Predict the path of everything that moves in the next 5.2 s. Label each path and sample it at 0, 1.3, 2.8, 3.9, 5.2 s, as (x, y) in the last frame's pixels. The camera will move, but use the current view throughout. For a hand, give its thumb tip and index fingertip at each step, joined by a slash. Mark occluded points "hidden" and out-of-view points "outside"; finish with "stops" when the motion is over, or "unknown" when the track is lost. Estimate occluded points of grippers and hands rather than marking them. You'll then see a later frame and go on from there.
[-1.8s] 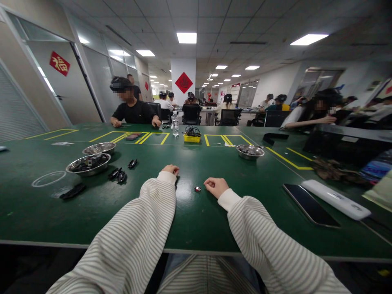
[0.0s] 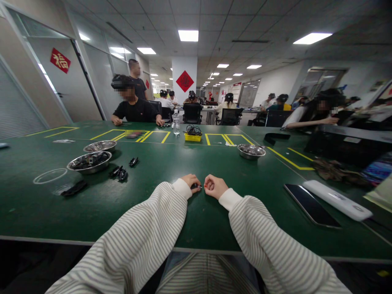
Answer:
small orange plastic piece: (205, 185) (203, 184) (203, 183) (187, 169) hidden
small black and silver component: (197, 186) (199, 184) (199, 182) (184, 169) hidden
left hand: (199, 190)/(199, 187) (201, 185)/(202, 183) (201, 185)/(202, 182) (186, 172)/(187, 168) (157, 167)/(158, 165)

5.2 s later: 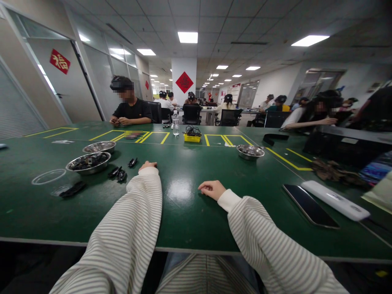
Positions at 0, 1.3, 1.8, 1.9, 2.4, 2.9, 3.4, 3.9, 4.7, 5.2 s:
small orange plastic piece: hidden hidden (205, 191) (205, 191) (205, 192) (204, 192) (204, 186) (204, 188) (203, 181) (203, 182)
small black and silver component: hidden (153, 167) (153, 167) (153, 167) (161, 168) (168, 170) (186, 179) (197, 187) (198, 181) (198, 182)
left hand: (157, 168)/(157, 166) (191, 180)/(193, 177) (202, 188)/(204, 182) (193, 178)/(195, 174) (160, 170)/(161, 166) (170, 171)/(169, 165) (189, 180)/(188, 178) (198, 190)/(198, 187) (199, 184)/(199, 182) (200, 184)/(200, 182)
right hand: (204, 191)/(199, 190) (206, 183)/(202, 184) (207, 181)/(204, 181) (207, 182)/(204, 182) (205, 193)/(203, 190) (205, 195)/(202, 191) (204, 189)/(203, 186) (205, 188)/(203, 186) (205, 183)/(204, 181) (205, 183)/(203, 181)

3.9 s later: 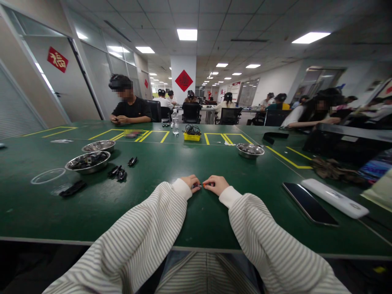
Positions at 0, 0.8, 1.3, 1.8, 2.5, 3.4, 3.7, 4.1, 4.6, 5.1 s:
small black and silver component: (197, 185) (198, 180) (199, 180) (199, 180) (198, 181) (179, 162) (172, 157) hidden hidden hidden
left hand: (199, 188)/(198, 185) (200, 182)/(199, 180) (200, 183)/(200, 181) (201, 182)/(200, 181) (201, 183)/(201, 180) (180, 163)/(180, 161) (174, 159)/(173, 158) (165, 161)/(164, 160) (162, 164)/(161, 163) (163, 165)/(163, 165)
right hand: (205, 187)/(203, 184) (205, 181)/(204, 180) (205, 182)/(203, 179) (205, 182)/(203, 180) (204, 182)/(204, 181) (163, 212)/(160, 205) (151, 210)/(153, 208) (139, 247)/(136, 240) (190, 190)/(188, 193) (205, 183)/(202, 186)

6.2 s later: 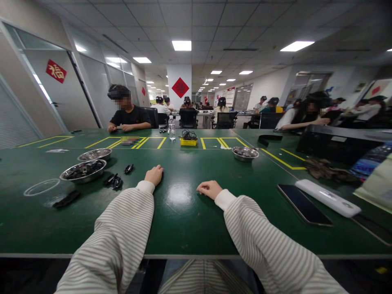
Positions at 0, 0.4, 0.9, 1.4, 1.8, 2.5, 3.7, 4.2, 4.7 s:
small orange plastic piece: hidden hidden hidden hidden (202, 196) hidden (199, 186) (198, 183) (198, 181)
small black and silver component: hidden hidden hidden (157, 172) (157, 172) hidden (195, 186) (193, 184) hidden
left hand: (162, 173)/(163, 172) (160, 172)/(162, 174) (167, 174)/(168, 176) (198, 189)/(199, 187) (196, 182)/(193, 183) (168, 175)/(170, 173) (195, 190)/(195, 187) (196, 187)/(197, 184) unknown
right hand: (199, 189)/(197, 192) (199, 190)/(197, 192) (199, 190)/(197, 192) (201, 184)/(200, 186) (203, 182)/(201, 183) (201, 194)/(201, 191) (202, 189)/(198, 185) (200, 186)/(196, 180) (201, 185)/(196, 180)

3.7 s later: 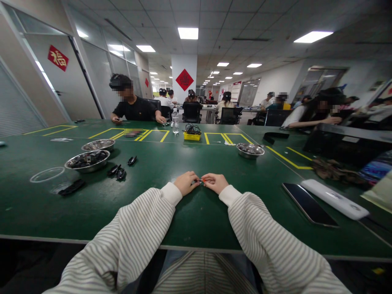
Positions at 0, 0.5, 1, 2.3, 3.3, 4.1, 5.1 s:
small orange plastic piece: (203, 180) (202, 178) (203, 176) (203, 177) (200, 177) (167, 164) (194, 180)
small black and silver component: (199, 180) (198, 179) hidden (198, 178) hidden hidden (163, 166)

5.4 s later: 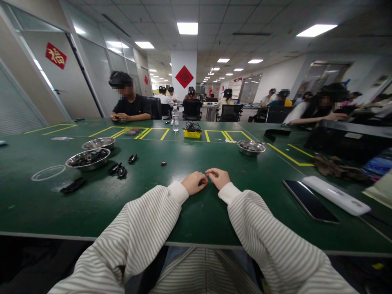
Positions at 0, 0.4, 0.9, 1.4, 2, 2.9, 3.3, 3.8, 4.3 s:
small orange plastic piece: (205, 183) (205, 183) (205, 183) (205, 182) (204, 181) (205, 178) (202, 175) hidden hidden
small black and silver component: (164, 163) (164, 163) (165, 163) (187, 168) (198, 180) (201, 177) (198, 175) hidden hidden
left hand: (204, 185)/(206, 184) (198, 177)/(199, 176) (166, 165)/(165, 164) (188, 170)/(189, 168) (201, 182)/(201, 181) (202, 179)/(202, 177) (199, 178)/(202, 172) (173, 162)/(173, 159) (163, 162)/(164, 160)
right hand: (210, 174)/(206, 173) (209, 174)/(206, 175) (205, 187)/(205, 181) (205, 184)/(204, 182) (204, 184)/(204, 182) (205, 178)/(204, 177) (205, 178)/(202, 174) (206, 180)/(201, 177) (205, 181)/(201, 180)

